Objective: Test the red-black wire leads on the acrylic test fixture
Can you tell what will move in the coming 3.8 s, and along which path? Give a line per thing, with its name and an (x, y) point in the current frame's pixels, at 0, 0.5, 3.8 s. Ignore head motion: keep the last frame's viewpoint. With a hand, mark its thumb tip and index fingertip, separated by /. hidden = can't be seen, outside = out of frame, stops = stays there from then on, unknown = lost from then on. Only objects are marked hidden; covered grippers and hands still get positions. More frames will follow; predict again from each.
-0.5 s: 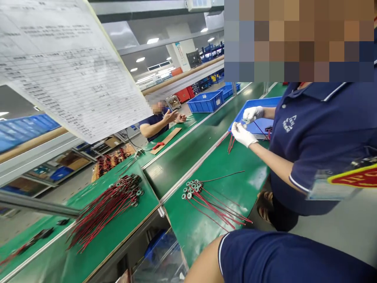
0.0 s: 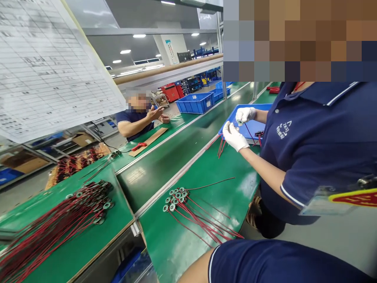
right hand: (234, 130)/(218, 131) outside outside

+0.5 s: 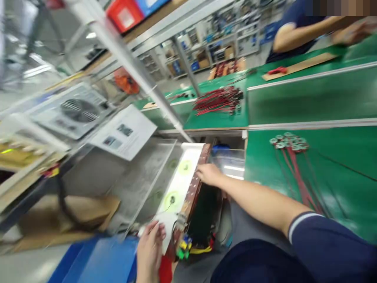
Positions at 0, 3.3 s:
left hand: (160, 216)/(161, 217) (180, 242)/(177, 248)

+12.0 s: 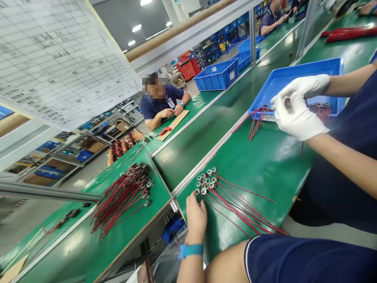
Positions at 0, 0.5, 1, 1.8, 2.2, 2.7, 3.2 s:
red-black wire lead with ring end: (224, 215) (220, 209) outside outside outside outside outside
left hand: (199, 203)/(194, 194) (199, 195)/(197, 196) outside outside outside outside unknown

